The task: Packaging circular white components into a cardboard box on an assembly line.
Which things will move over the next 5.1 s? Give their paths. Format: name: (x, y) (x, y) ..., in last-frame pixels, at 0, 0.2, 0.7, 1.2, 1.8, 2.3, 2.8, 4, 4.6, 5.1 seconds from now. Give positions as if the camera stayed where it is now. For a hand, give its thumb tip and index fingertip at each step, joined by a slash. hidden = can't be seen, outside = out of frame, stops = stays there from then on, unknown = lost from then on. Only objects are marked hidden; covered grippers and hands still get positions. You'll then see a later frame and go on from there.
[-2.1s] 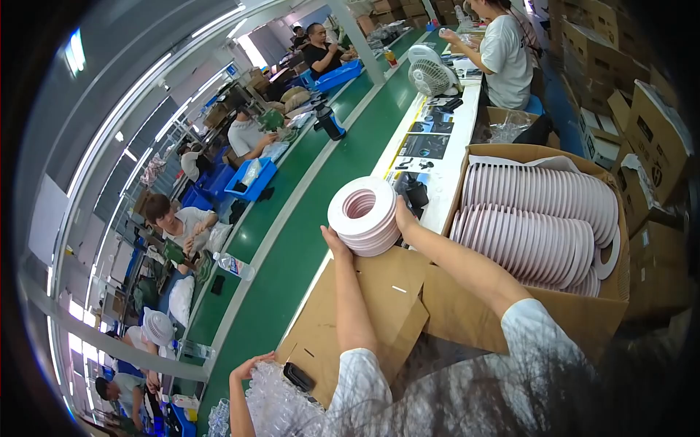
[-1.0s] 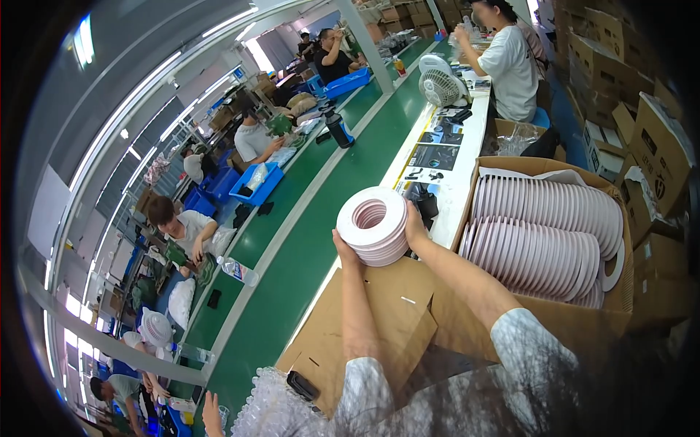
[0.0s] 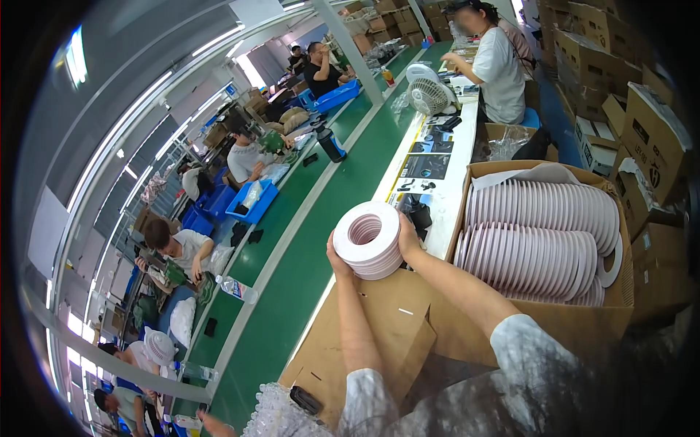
white plastic ring: hidden hidden hidden hidden (582, 267) (598, 261) (622, 234) (594, 171) (514, 129) (351, 223)
left hand: (326, 241)/(338, 226) (323, 251)/(338, 236) (325, 247)/(341, 231) (301, 259)/(304, 250) (526, 217)/(532, 204) (522, 220)/(528, 202) (523, 219)/(527, 208) (521, 224)/(521, 223) (526, 226)/(525, 225) (520, 227)/(519, 225)
right hand: (401, 214)/(390, 209) (395, 216)/(382, 213) (401, 214)/(388, 210) (383, 221)/(377, 222) (601, 245)/(603, 240) (610, 249)/(611, 242) (625, 225)/(623, 226) (601, 192)/(597, 186) (535, 120)/(527, 128) (369, 199)/(371, 200)

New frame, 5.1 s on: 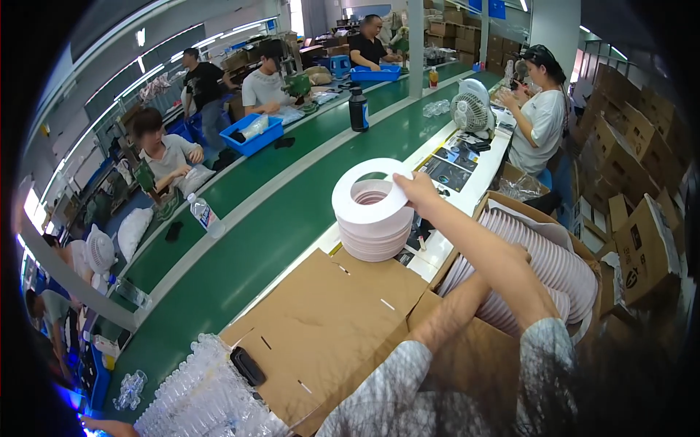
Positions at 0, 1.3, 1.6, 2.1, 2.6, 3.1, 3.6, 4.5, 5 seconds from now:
white plastic ring: hidden (553, 319) (586, 289) (548, 266) (544, 264) (553, 240) (583, 268) (453, 144) (373, 191)
left hand: (517, 264)/(516, 262) (513, 268)/(515, 267) (527, 281)/(532, 270) (540, 276)/(535, 267) (529, 232)/(533, 258) (513, 224)/(525, 232) (528, 262)/(529, 257) (531, 260)/(531, 260) (521, 266)/(520, 265)
right hand: (394, 176)/(393, 178) (565, 311)/(567, 304) (602, 280)/(604, 267) (574, 262)/(568, 267) (576, 255)/(565, 255) (561, 257)/(555, 249) (575, 289)/(577, 281) (483, 151)/(472, 154) (391, 179)/(390, 183)

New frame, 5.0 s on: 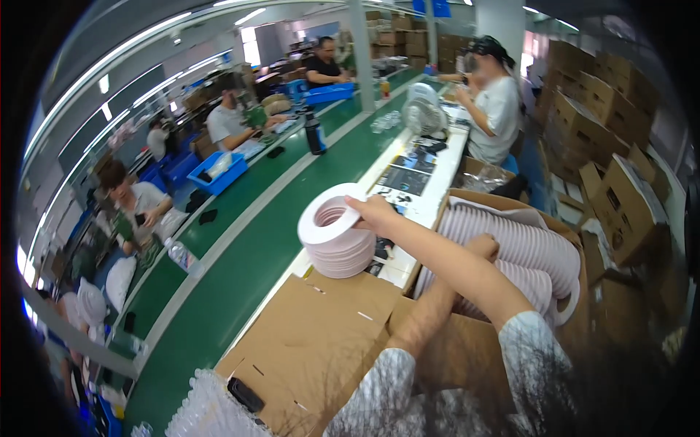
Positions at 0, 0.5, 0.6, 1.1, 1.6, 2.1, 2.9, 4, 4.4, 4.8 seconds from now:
white plastic ring: hidden hidden (534, 299) (540, 298) (584, 259) (602, 217) (542, 204) (358, 214) stops
right hand: (345, 199)/(346, 202) (516, 215)/(517, 212) (545, 262)/(548, 265) (547, 287)/(542, 293) (606, 272)/(595, 264) (596, 234)/(600, 228) (543, 218)/(542, 206) (384, 177)/(391, 180) (545, 279)/(548, 280) (542, 286)/(537, 295)

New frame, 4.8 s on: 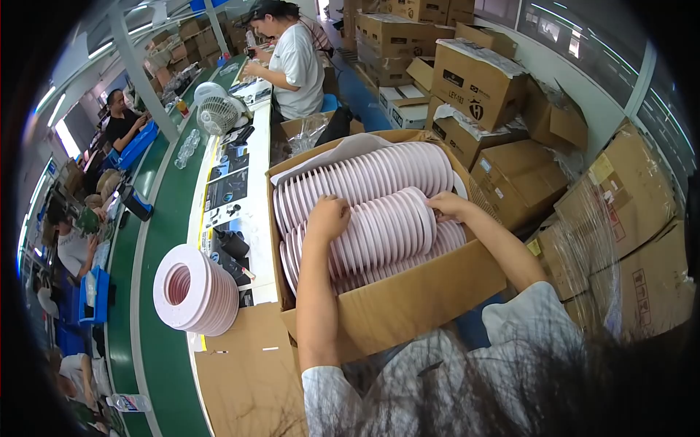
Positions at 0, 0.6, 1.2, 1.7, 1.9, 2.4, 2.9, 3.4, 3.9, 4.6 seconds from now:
white plastic ring: (422, 217) (385, 184) (343, 170) (380, 132) (396, 121) (415, 132) (252, 154) (174, 266) (175, 279) (175, 279)
white plastic ring: hidden hidden hidden hidden hidden hidden hidden hidden (426, 219) (434, 195)
left hand: (346, 211)/(347, 208) (384, 215)/(378, 183) (293, 179)/(322, 179) (298, 179)/(319, 171) (302, 181)/(319, 176) (321, 181)/(335, 182) (364, 186)/(360, 181) (358, 193)/(357, 192) (353, 199)/(351, 199) (348, 207)/(348, 205)
right hand: (426, 200)/(426, 210) (418, 162)/(410, 169) (391, 168)/(382, 160) (393, 161)/(391, 152) (407, 144)/(403, 131) (424, 154)/(417, 145) (273, 130)/(262, 148) (174, 243)/(183, 248) (389, 160)/(388, 135) (444, 174)/(440, 181)

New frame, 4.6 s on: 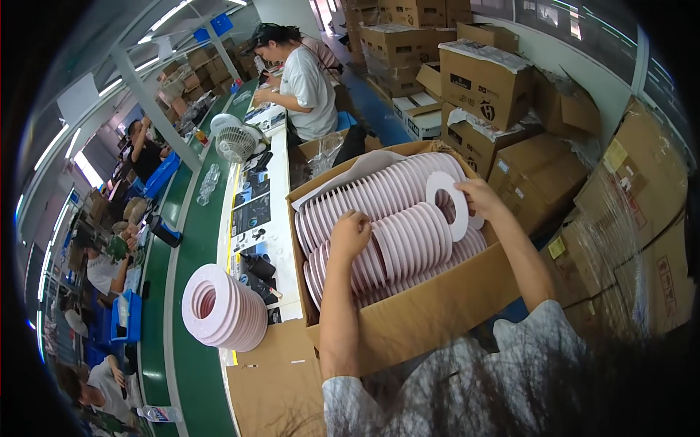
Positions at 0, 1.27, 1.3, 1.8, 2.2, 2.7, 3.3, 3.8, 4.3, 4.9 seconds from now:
white plastic ring: (446, 205) (432, 162) (426, 152) (356, 139) (208, 263) (207, 291) (215, 294) (204, 315) (206, 306) (206, 306)
left hand: (366, 224)/(366, 222) (374, 232)/(374, 229) (375, 233)/(375, 230) (378, 231)/(378, 228) (380, 224)/(380, 221) (368, 226)/(368, 225) (373, 219)/(374, 216) (350, 233)/(350, 229) (356, 234)/(356, 231) (371, 227)/(372, 222)
right hand: (456, 183)/(453, 190) (440, 172)/(434, 163) (443, 175)/(436, 168) (363, 148)/(359, 144) (207, 249)/(213, 257) (229, 280)/(235, 268) (242, 330)/(217, 311) (241, 349)/(208, 331) (241, 300)/(219, 273) (448, 216)/(447, 196)

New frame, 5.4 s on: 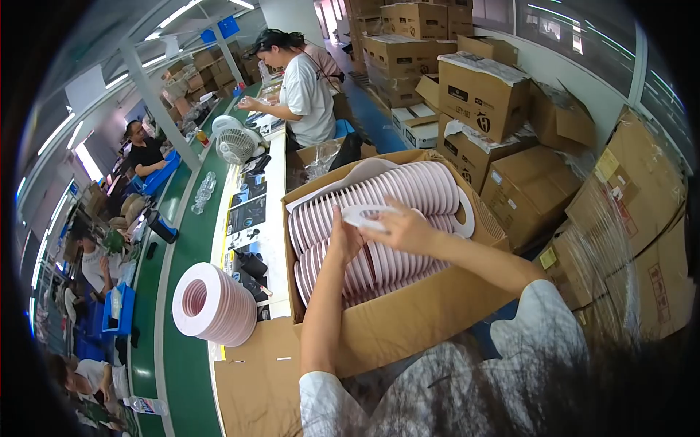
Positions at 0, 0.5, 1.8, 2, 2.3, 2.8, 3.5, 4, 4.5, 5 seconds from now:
white plastic ring: (372, 216) (357, 200) (415, 155) (394, 145) (249, 187) (194, 293) (194, 298) stops
white plastic ring: hidden hidden hidden hidden hidden hidden (424, 238) (443, 194) (439, 150) (435, 189)
left hand: (339, 206)/(367, 210) (319, 207)/(336, 196) (368, 220)/(365, 222) (369, 225)/(366, 227) (363, 229)/(361, 229) (366, 227)/(365, 224) (362, 235)/(362, 231) stops
right hand: (380, 231)/(360, 228) (383, 220)/(386, 209) (424, 175)/(423, 175) (404, 166)/(406, 162) (276, 152)/(271, 158) (202, 262)/(201, 246) (426, 223)/(427, 230) (455, 188)/(450, 189) (445, 158)/(438, 149) (439, 167)/(434, 171)

